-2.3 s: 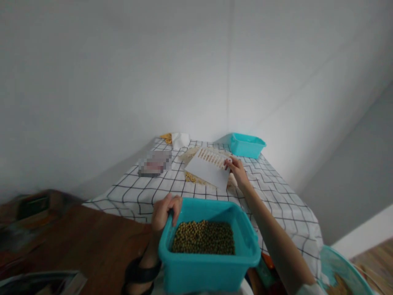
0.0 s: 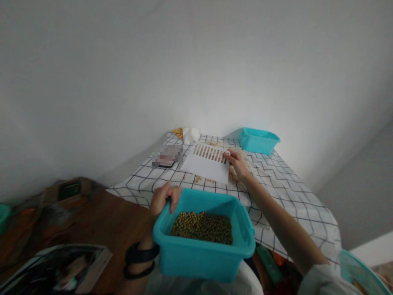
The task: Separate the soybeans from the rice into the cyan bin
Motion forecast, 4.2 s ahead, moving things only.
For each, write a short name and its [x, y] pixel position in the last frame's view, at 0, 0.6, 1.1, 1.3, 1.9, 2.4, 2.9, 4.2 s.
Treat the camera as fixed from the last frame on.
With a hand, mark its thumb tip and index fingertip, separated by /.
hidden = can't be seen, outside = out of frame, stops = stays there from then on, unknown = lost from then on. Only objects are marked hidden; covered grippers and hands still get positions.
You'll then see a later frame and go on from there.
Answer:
white slotted scraper: [207, 162] [207, 163] [205, 165] [204, 169] [205, 167] [202, 171] stops
right hand: [222, 154]/[226, 159] [224, 156]/[226, 160] [222, 158]/[224, 161] [220, 159]/[222, 163] [220, 158]/[223, 162] [217, 162]/[219, 166] stops

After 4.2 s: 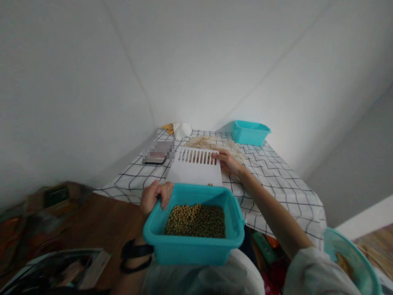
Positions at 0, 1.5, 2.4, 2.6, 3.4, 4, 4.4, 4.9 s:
white slotted scraper: [195, 166] [204, 158] [215, 145] [217, 146] [223, 142] [219, 144] stops
right hand: [211, 156]/[213, 159] [217, 145]/[219, 152] [229, 140]/[226, 141] [230, 140]/[230, 140] [231, 140]/[230, 144] [224, 144]/[224, 146] [218, 148]/[220, 145] [219, 148]/[222, 145]

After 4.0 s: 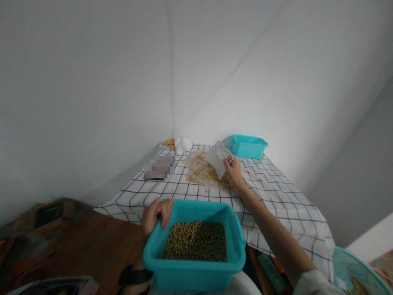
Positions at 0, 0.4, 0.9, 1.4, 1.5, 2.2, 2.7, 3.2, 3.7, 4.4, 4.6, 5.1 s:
white slotted scraper: [219, 158] [220, 159] [220, 159] [216, 158] [215, 158] [213, 157] [204, 168] [199, 175] [199, 177] [194, 181] [194, 182] [198, 179]
right hand: [224, 158]/[224, 160] [218, 162]/[221, 159] [219, 162]/[222, 158] [216, 162]/[218, 160] [216, 162]/[218, 162] [221, 158]/[217, 157] [212, 166]/[209, 165] [207, 174]/[205, 172] [213, 165]/[214, 169] [209, 169]/[204, 172] [209, 170]/[205, 173] [213, 167]/[211, 172]

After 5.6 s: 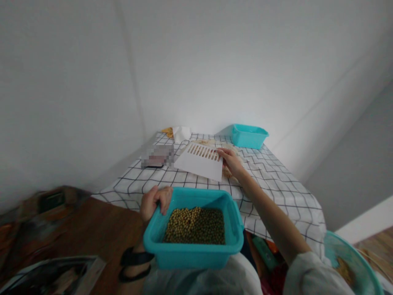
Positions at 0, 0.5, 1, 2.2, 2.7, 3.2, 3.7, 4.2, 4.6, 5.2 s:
cyan plastic bin with soybeans: [194, 226] [195, 225] [198, 230] [190, 200] [192, 204] [192, 209] [192, 212] [194, 188] [192, 208] [191, 207]
white slotted scraper: [201, 161] [206, 152] [208, 150] [234, 150] [234, 142] [218, 161] [217, 160] [216, 167] [216, 168] [215, 173]
left hand: [157, 185]/[161, 216] [158, 183]/[160, 215] [156, 180]/[159, 213] [158, 181]/[159, 207] [161, 177]/[161, 204] [159, 178]/[159, 204] [159, 177]/[160, 205] [171, 162]/[173, 186] [159, 176]/[161, 203] [159, 175]/[163, 201]
right hand: [216, 151]/[213, 154] [220, 146]/[218, 144] [220, 142]/[218, 141] [235, 149]/[233, 151] [239, 143]/[237, 144] [230, 148]/[229, 153] [230, 149]/[229, 153] [228, 153]/[227, 158] [228, 154]/[227, 159] [228, 157]/[225, 163]

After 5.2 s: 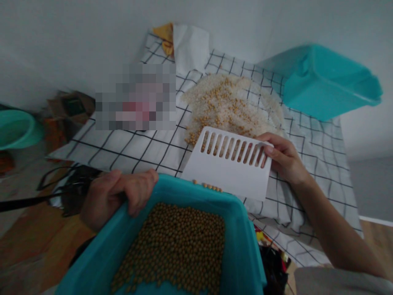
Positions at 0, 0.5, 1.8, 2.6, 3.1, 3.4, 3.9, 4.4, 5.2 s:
cyan plastic bin with soybeans: [172, 246] [172, 245] [177, 226] [177, 227] [176, 228] [175, 229] [174, 230] stops
white slotted scraper: [230, 162] [240, 143] [243, 149] [240, 154] [241, 152] [236, 158] [235, 161] [234, 160] [239, 154]
right hand: [264, 147]/[253, 148] [275, 131]/[267, 135] [274, 138]/[268, 137] [274, 142]/[266, 142] [274, 141]/[267, 140] [271, 144]/[264, 144] [270, 147]/[263, 148] [270, 147]/[263, 146] [273, 142]/[266, 142]

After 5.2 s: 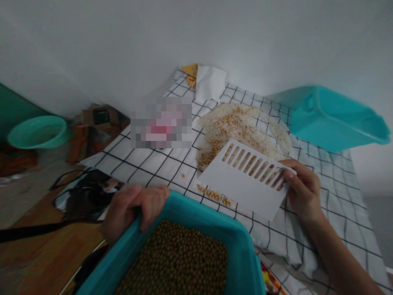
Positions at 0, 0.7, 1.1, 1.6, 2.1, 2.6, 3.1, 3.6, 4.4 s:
white slotted scraper: [248, 178] [240, 190] [239, 192] [241, 187] [237, 188] [240, 190] [236, 186] stops
right hand: [282, 170]/[275, 169] [275, 180]/[267, 175] [275, 181]/[264, 178] [275, 176]/[266, 174] [271, 180]/[264, 176] [274, 176]/[267, 175] [268, 178]/[262, 175] [264, 181]/[252, 176] [264, 177]/[252, 174]

